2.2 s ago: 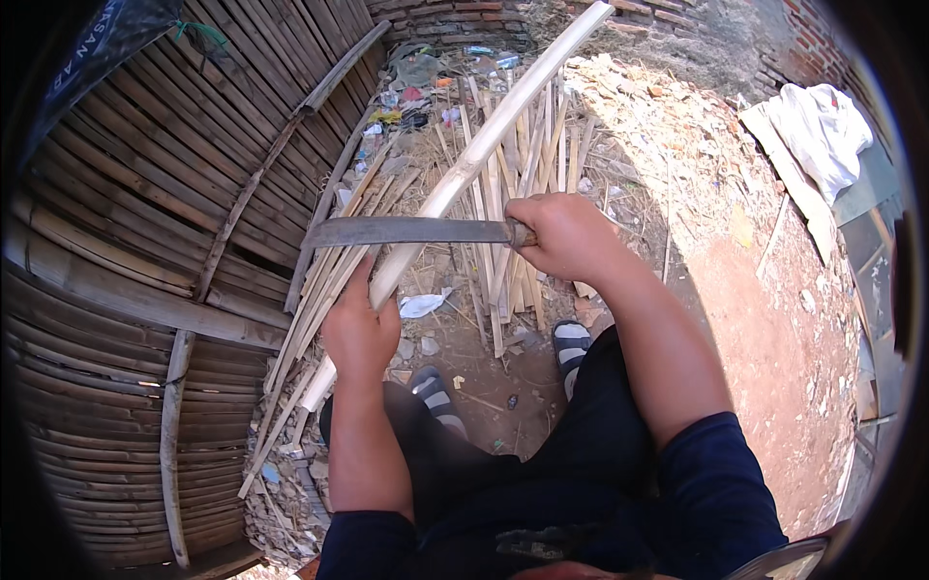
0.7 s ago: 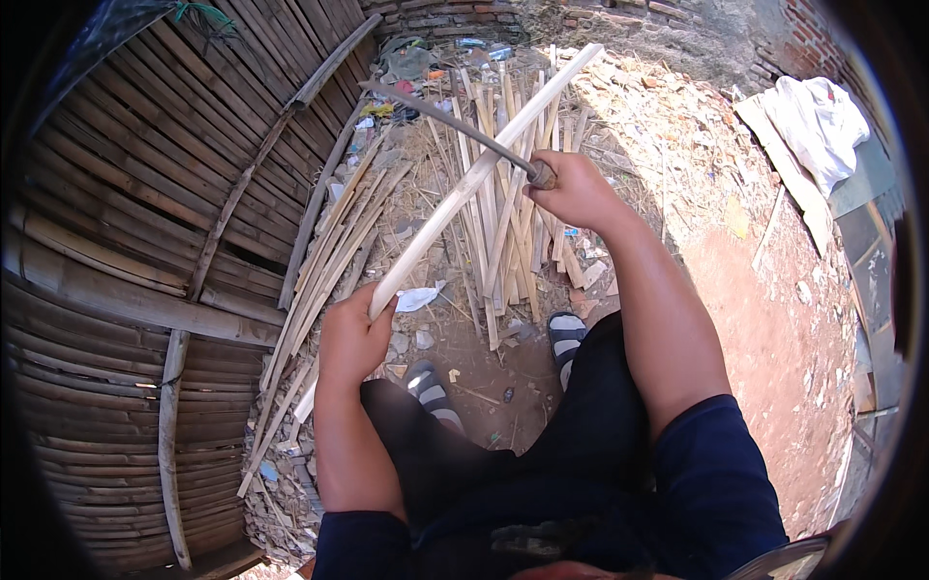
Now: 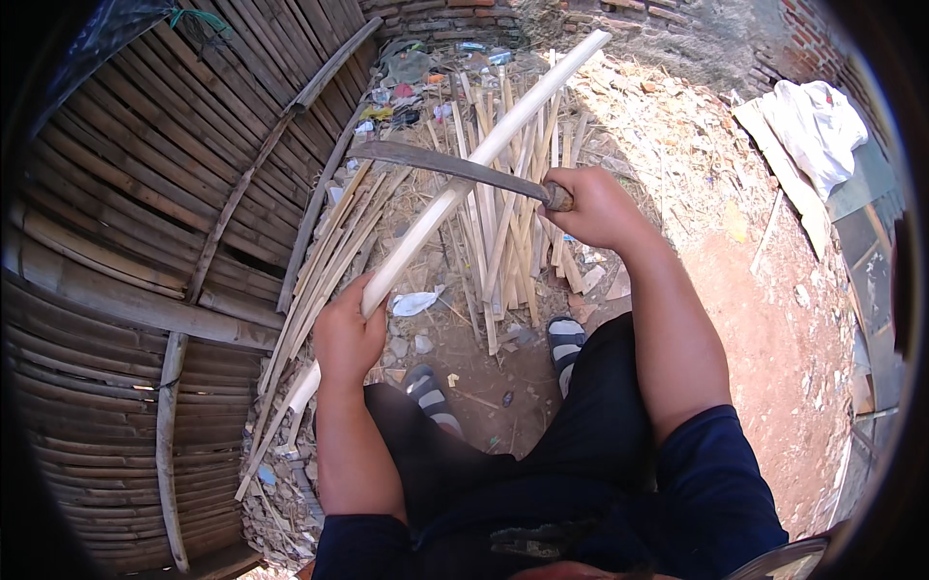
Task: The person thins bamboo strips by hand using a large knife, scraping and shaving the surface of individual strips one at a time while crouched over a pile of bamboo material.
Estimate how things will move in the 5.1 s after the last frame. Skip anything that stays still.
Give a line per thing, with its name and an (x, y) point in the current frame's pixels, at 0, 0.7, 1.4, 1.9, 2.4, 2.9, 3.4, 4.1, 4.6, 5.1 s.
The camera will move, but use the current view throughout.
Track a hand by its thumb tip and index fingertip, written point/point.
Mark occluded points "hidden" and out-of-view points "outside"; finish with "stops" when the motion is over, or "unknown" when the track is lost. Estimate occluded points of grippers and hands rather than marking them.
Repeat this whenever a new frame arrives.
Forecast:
large knife with wooden handle: (464, 170) (445, 208) (490, 127) (411, 263) (417, 247) (482, 132) (516, 99) (542, 83) (439, 199) (452, 157)
pale smooth bamboo strip: (447, 199) (467, 194) (455, 183) (466, 192) (460, 188) (451, 195) (448, 176) (438, 179) (446, 183) (421, 191)
left hand: (380, 298)/(369, 277) (396, 302)/(390, 288) (393, 300)/(387, 285) (393, 301)/(386, 285) (397, 294)/(388, 279) (390, 295)/(380, 277) (383, 292)/(373, 276) (379, 293)/(369, 277) (380, 294)/(368, 275) (365, 299)/(353, 279)
right hand: (550, 212)/(547, 194) (538, 218)/(546, 205) (553, 190)/(563, 178) (511, 247)/(509, 231) (517, 241)/(515, 227) (565, 190)/(569, 175) (567, 172)/(576, 163) (577, 166)/(590, 160) (532, 220)/(535, 209) (538, 202)/(543, 185)

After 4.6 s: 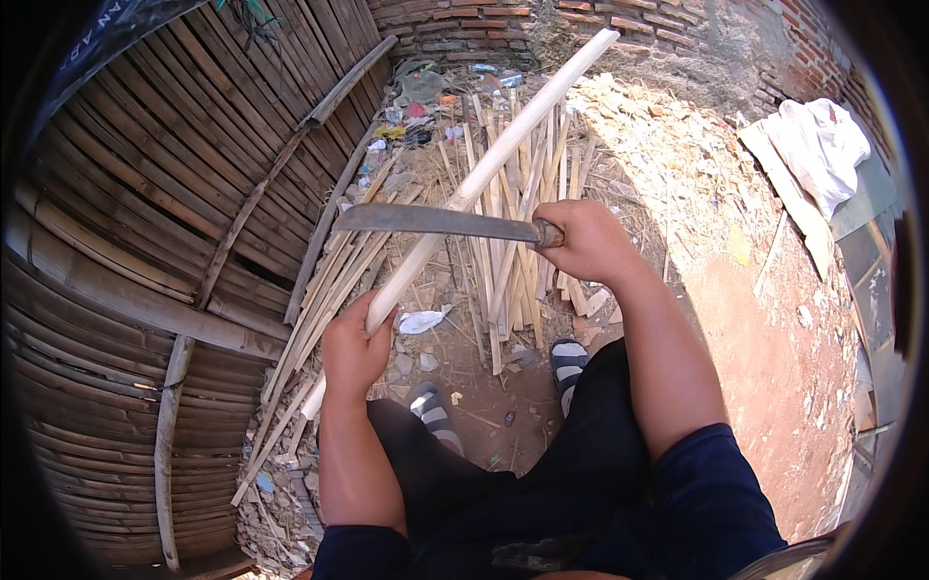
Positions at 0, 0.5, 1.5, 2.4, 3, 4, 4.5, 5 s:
large knife with wooden handle: (450, 222) (464, 181) (472, 174) (527, 204) (565, 221) (555, 224) (558, 224) (571, 215)
pale smooth bamboo strip: (457, 206) (429, 209) (416, 226) (390, 229) stops
right hand: (539, 244)/(543, 234) (545, 227)/(551, 210) (544, 221)/(556, 210) (554, 219)/(566, 213) (542, 229)/(553, 224) (538, 236)/(547, 227) (544, 234)/(554, 229) (553, 226)/(562, 221)

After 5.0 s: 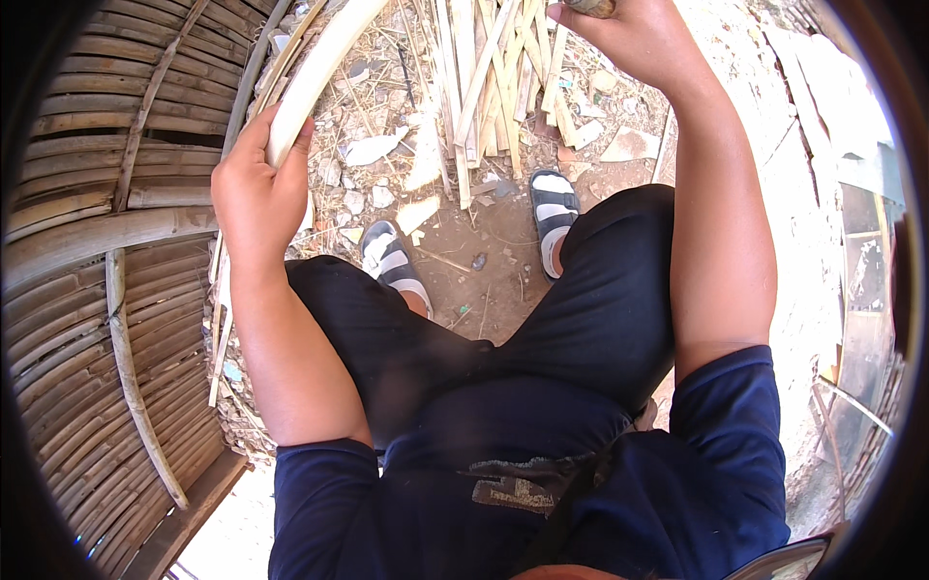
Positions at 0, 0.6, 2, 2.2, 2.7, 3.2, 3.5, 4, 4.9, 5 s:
large knife with wooden handle: (588, 6) outside outside outside outside outside outside outside outside outside
pale smooth bamboo strip: (325, 51) (349, 64) outside (436, 13) (441, 41) stops
flat tan bamboo strip: hidden hidden hidden hidden (253, 189) (253, 189) (254, 214) (268, 231) (246, 239) (238, 232)
left hand: (308, 124)/(286, 108) (316, 126)/(301, 103) (348, 6)/(326, 15) outside (259, 241)/(244, 249) (275, 270)/(254, 266) (264, 266)/(245, 260) (262, 280)/(250, 270) (253, 295)/(232, 278) (247, 283)/(225, 265)
right hand: (559, 15)/(573, 11) (530, 27)/(554, 17) outside outside outside outside outside outside outside (517, 0)/outside

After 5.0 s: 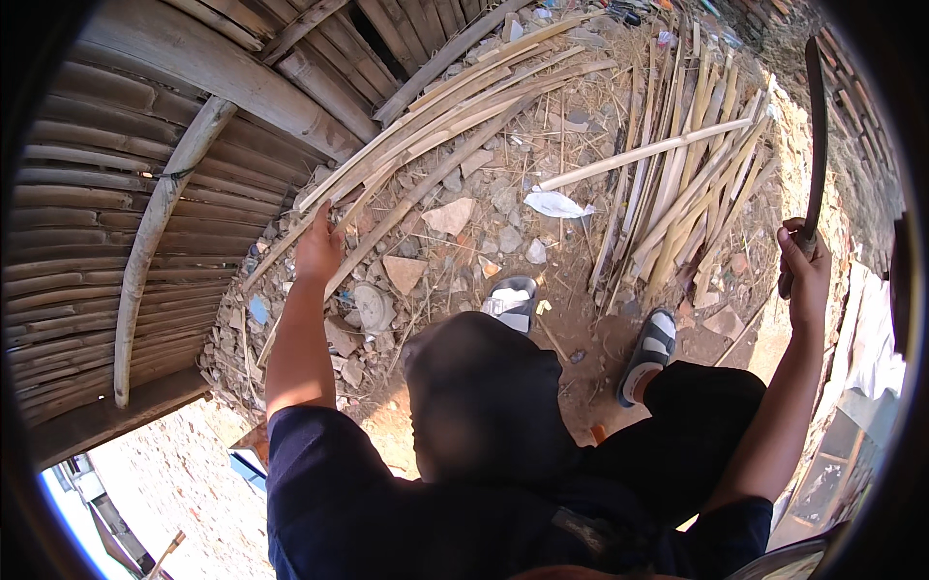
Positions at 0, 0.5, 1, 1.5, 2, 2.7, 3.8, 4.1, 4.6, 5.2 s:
large knife with wooden handle: (817, 159) (762, 90) (865, 176) (882, 318) (877, 304) (887, 247) (698, 219) (807, 170) (748, 194) (810, 181)
flat tan bamboo strip: (374, 186) (552, 145) (687, 213) (710, 129) (681, 126) (692, 173) (689, 184) (683, 167) (682, 171) (664, 131)
left hand: (339, 237)/(326, 203) (519, 204)/(510, 120) (691, 231)/(727, 149) (732, 329)/(750, 304) (705, 234)/(730, 184) (637, 214)/(641, 160) (668, 228)/(648, 190) (660, 223)/(632, 186) (625, 212)/(621, 171) (594, 180)/(599, 136)
right hand: (783, 227)/(784, 224) (735, 245)/(735, 223) (817, 230)/(804, 214) (863, 291)/(855, 281) (861, 279)/(852, 267) (847, 257)/(837, 250) (745, 283)/(760, 276) (798, 262)/(803, 254) (777, 276)/(787, 270) (800, 271)/(805, 267)

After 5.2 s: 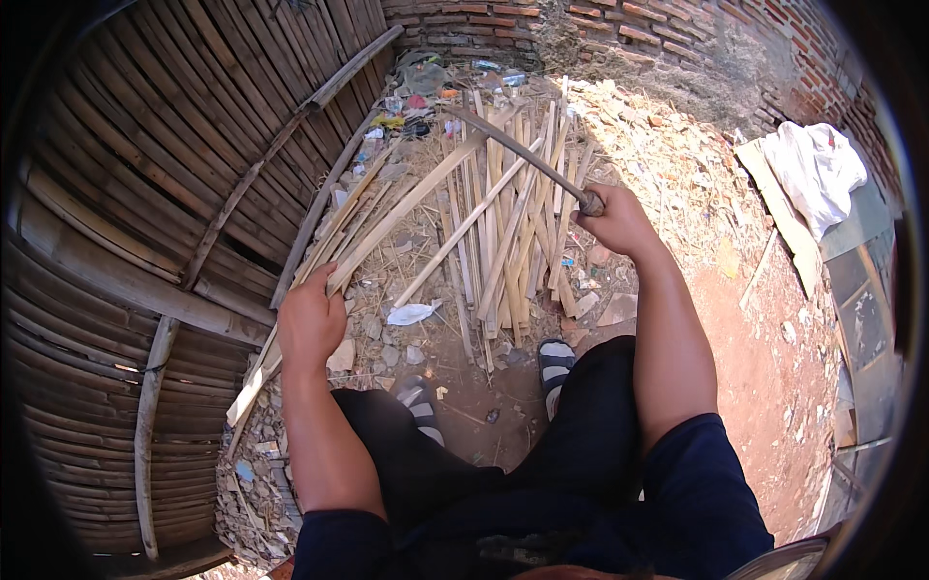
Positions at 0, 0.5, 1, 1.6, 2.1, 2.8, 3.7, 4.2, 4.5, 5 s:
large knife with wooden handle: (525, 154) (525, 152) (555, 142) (418, 263) (477, 211) (527, 169) (448, 248) (442, 236) (516, 147) (428, 266)
flat tan bamboo strip: (380, 232) (395, 249) (297, 254) (355, 277) (407, 252) (400, 253) (404, 255) (416, 248) (411, 250) (421, 247)
left hand: (336, 295)/(333, 267) (337, 308)/(337, 277) (253, 385)/(250, 352) (292, 364)/(291, 336) (360, 303)/(359, 290) (344, 311)/(344, 290) (357, 309)/(360, 290) (375, 304)/(374, 289) (372, 305)/(372, 295) (379, 300)/(378, 289)
right hand: (574, 222)/(584, 213) (574, 214)/(577, 206) (574, 211)/(584, 205) (513, 273)/(510, 251) (550, 252)/(558, 237) (577, 227)/(582, 213) (533, 264)/(536, 246) (529, 256)/(538, 242) (563, 210)/(574, 204) (522, 263)/(526, 252)

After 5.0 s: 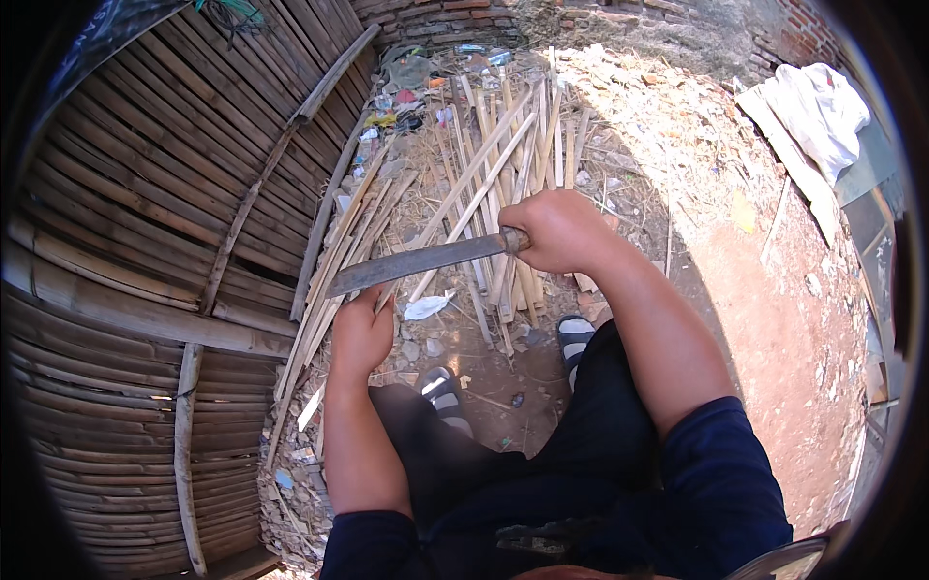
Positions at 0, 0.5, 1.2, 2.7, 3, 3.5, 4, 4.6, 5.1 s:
large knife with wooden handle: (428, 258) (429, 259) (419, 268) (443, 184) (440, 211) (462, 163) (504, 133) (454, 184) (437, 264)
flat tan bamboo strip: (422, 239) (425, 243) (430, 242) (423, 224) (428, 222) (425, 229) (412, 229) stops
left hand: (387, 297)/(386, 286) (390, 296)/(389, 283) (396, 296)/(396, 278) (377, 296)/(370, 265) (385, 295)/(380, 265) (386, 295)/(383, 277) (376, 294)/(375, 275) stops
right hand: (524, 244)/(526, 232) (516, 257)/(522, 239) (512, 262)/(507, 242) (531, 214)/(540, 199) (527, 231)/(536, 215) (524, 215)/(535, 194) (551, 199)/(562, 185) (534, 219)/(543, 200) (527, 262)/(528, 239)

